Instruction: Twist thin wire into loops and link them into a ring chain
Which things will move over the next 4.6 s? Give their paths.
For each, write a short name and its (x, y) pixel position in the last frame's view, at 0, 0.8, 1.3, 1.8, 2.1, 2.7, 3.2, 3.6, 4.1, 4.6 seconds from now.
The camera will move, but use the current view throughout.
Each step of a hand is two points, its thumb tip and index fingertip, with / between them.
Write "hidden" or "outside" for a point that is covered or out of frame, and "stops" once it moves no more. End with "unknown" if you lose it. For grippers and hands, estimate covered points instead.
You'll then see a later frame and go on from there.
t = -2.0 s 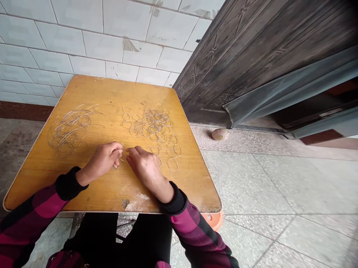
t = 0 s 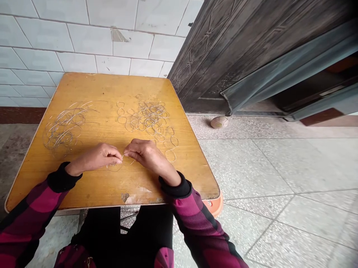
thin silver wire piece: (123, 162) (124, 152) (123, 156) (123, 152) (117, 143) (116, 140) (116, 142) (120, 148) (120, 148) (120, 145)
left hand: (121, 160)/(120, 165) (123, 154)/(121, 159) (123, 156)/(119, 163) (122, 153)/(119, 158) (115, 141)/(114, 145) (116, 141)/(115, 147) (115, 143)/(115, 149) (119, 151)/(118, 157) (120, 151)/(118, 157) (118, 147)/(117, 153)
right hand: (125, 152)/(124, 156) (131, 142)/(126, 142) (130, 146)/(124, 148) (127, 145)/(124, 143) (118, 148)/(119, 153) (117, 146)/(119, 152) (118, 144)/(120, 143) (122, 144)/(116, 140) (123, 144)/(122, 145) (124, 141)/(120, 136)

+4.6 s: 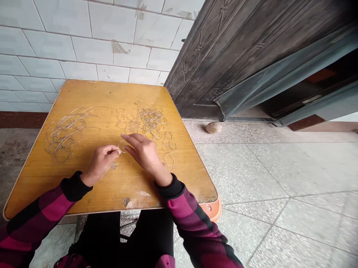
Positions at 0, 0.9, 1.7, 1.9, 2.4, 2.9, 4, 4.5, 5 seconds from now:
thin silver wire piece: (121, 149) (120, 150) (114, 150) (114, 149) (114, 149) (113, 145) (121, 148) stops
left hand: (119, 151)/(118, 157) (118, 150)/(118, 154) (113, 144)/(109, 150) (114, 144)/(110, 150) (114, 144)/(112, 148) (114, 143)/(113, 147) (118, 146)/(118, 149) stops
right hand: (125, 145)/(121, 140) (128, 146)/(122, 141) (108, 162)/(113, 150) (108, 159)/(114, 150) (109, 156)/(116, 148) (114, 150)/(116, 152) (124, 145)/(126, 148) (124, 145)/(124, 148) (125, 145)/(125, 145)

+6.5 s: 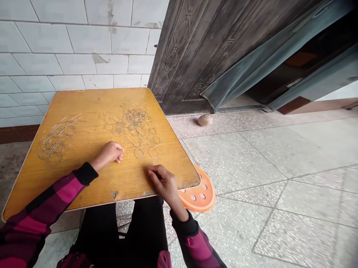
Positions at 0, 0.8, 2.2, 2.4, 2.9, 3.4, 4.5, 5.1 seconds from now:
thin silver wire piece: hidden hidden (52, 122) (44, 115) (102, 135) (110, 131) (110, 146) (108, 147)
left hand: (122, 152)/(123, 154) (92, 154)/(93, 155) (49, 119)/(52, 119) (42, 112)/(46, 113) (95, 141)/(98, 139) (105, 153)/(113, 151) (106, 147)/(107, 148) (106, 147)/(107, 150)
right hand: (150, 171)/(147, 171) (147, 172)/(146, 172) (146, 171)/(145, 171) (146, 171)/(145, 171) (126, 154)/(123, 155) (115, 139)/(116, 139) (112, 145)/(113, 143) (110, 148)/(110, 147)

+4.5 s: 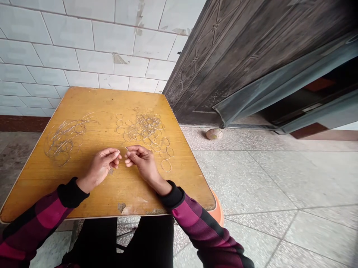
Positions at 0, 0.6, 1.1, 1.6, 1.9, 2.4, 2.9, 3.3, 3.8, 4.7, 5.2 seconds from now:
thin silver wire piece: (124, 153) (122, 153) (123, 156) (129, 155) (125, 159) (121, 161) (113, 154) (121, 159) (119, 160) (118, 158) (118, 158)
left hand: (120, 153)/(120, 154) (121, 154)/(120, 156) (120, 155)/(119, 158) (119, 157)/(121, 157) (119, 156)/(119, 159) (118, 157)/(117, 159) (114, 153)/(114, 158) (116, 158)/(117, 162) (115, 161)/(117, 166) (116, 162)/(117, 169) (116, 161)/(115, 168)
right hand: (127, 152)/(127, 150) (124, 155)/(123, 154) (126, 153)/(125, 150) (128, 155)/(123, 151) (123, 161)/(118, 155) (121, 165)/(115, 159) (124, 172)/(121, 168) (128, 159)/(126, 163) (129, 161)/(124, 148) (128, 165)/(122, 156) (126, 164)/(121, 159)

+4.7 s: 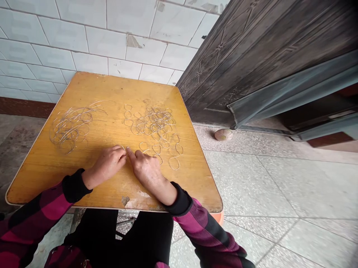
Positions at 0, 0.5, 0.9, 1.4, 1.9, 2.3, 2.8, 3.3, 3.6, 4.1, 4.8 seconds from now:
left hand: (123, 155)/(123, 162) (122, 154)/(121, 161) (121, 146)/(121, 152) (121, 144)/(121, 141) (120, 146)/(123, 144) (127, 151)/(123, 159) (128, 151)/(122, 161) (128, 153)/(123, 163) (128, 154)/(123, 164) (129, 154)/(125, 160) (128, 150)/(125, 155)
right hand: (135, 158)/(128, 148) (133, 157)/(127, 151) (132, 154)/(129, 151) (139, 147)/(136, 147) (143, 146)/(139, 145) (138, 148)/(136, 145) (136, 151)/(131, 149) (136, 152)/(131, 151) (136, 152)/(133, 153) (136, 153)/(133, 154) (133, 154)/(131, 150)

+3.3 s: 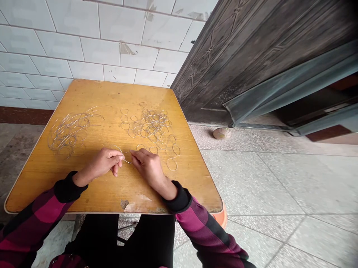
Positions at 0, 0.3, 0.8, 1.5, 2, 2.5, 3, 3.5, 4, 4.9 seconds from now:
left hand: (125, 156)/(120, 167) (125, 157)/(121, 167) (126, 157)/(122, 164) (125, 153)/(122, 158) (124, 153)/(121, 158) (123, 152)/(122, 158) (125, 156)/(127, 155) (127, 159)/(130, 155) (128, 162)/(131, 158) (125, 154)/(123, 163)
right hand: (133, 155)/(129, 154) (133, 155)/(130, 156) (133, 156)/(130, 158) (130, 157)/(127, 153) (134, 160)/(129, 156) (134, 152)/(131, 150) (132, 154)/(127, 155) (135, 156)/(127, 157) (135, 157)/(130, 160) (134, 165)/(127, 157)

